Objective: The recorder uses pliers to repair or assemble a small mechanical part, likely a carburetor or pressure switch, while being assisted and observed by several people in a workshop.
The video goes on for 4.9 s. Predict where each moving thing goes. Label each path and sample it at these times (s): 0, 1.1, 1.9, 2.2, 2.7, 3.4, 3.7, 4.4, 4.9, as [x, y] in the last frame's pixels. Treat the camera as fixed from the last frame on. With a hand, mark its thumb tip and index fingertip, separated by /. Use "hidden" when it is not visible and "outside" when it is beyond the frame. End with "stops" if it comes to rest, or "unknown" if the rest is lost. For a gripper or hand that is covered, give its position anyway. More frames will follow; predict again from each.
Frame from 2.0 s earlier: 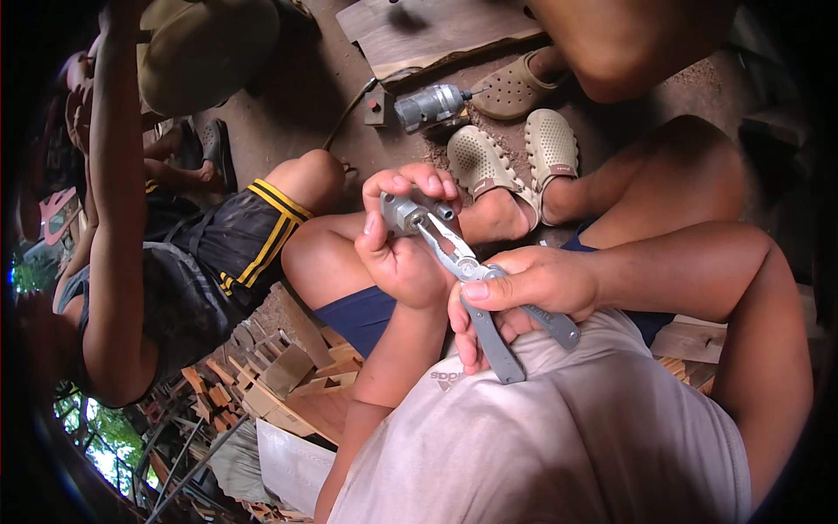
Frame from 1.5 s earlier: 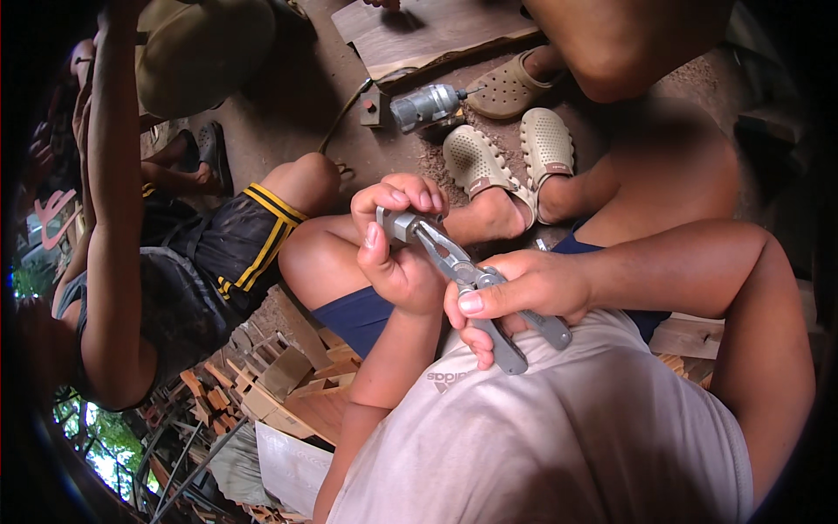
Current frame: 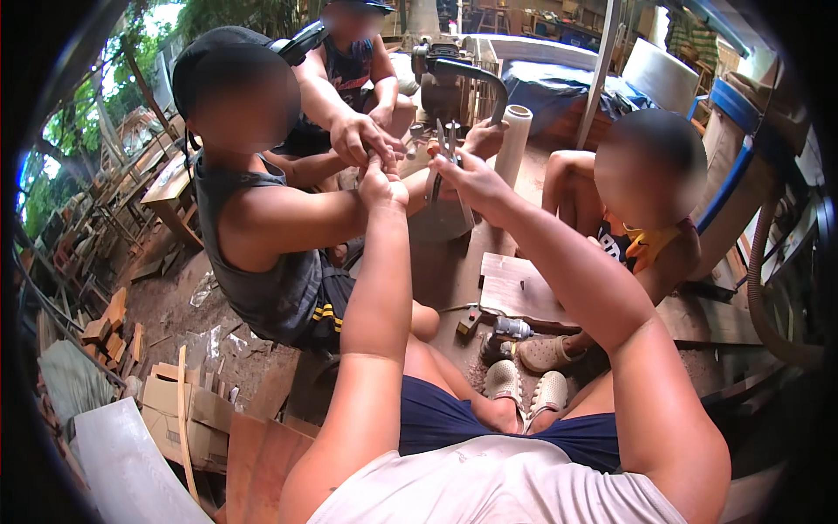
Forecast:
silver multi-tool pliers: [445, 160] [435, 131] hidden hidden hidden hidden hidden hidden hidden
left hand: [378, 150]/[376, 143] [532, 380]/[539, 370] [522, 383]/[528, 372] [522, 393]/[526, 384] [520, 388]/[526, 376] stops
right hand: [441, 157]/[434, 155] [414, 116]/[417, 116] [532, 371]/[509, 349] [534, 402]/[519, 384] [539, 396]/[521, 378] stops

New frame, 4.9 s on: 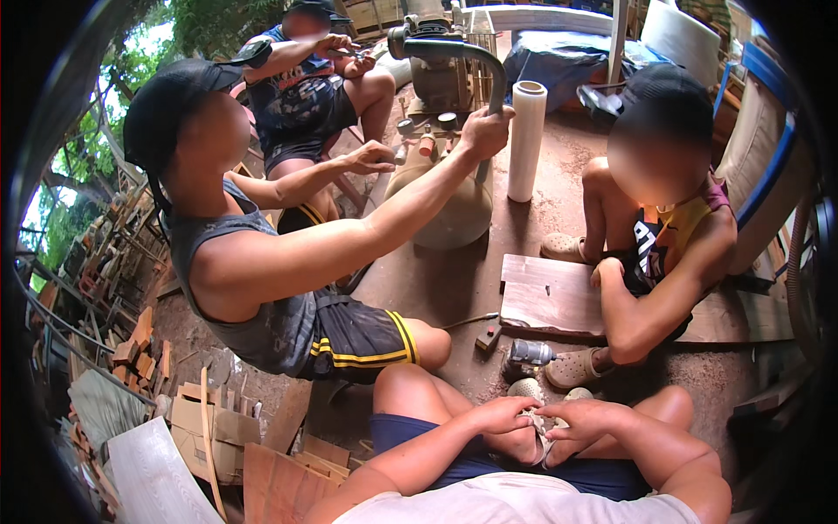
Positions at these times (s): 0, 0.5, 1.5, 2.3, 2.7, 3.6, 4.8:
right hand: [548, 439]/[537, 413] [550, 438]/[540, 413] [549, 437]/[539, 412] [548, 445]/[534, 417] [554, 423]/[548, 400] [539, 464]/[528, 444] [540, 459]/[530, 440]

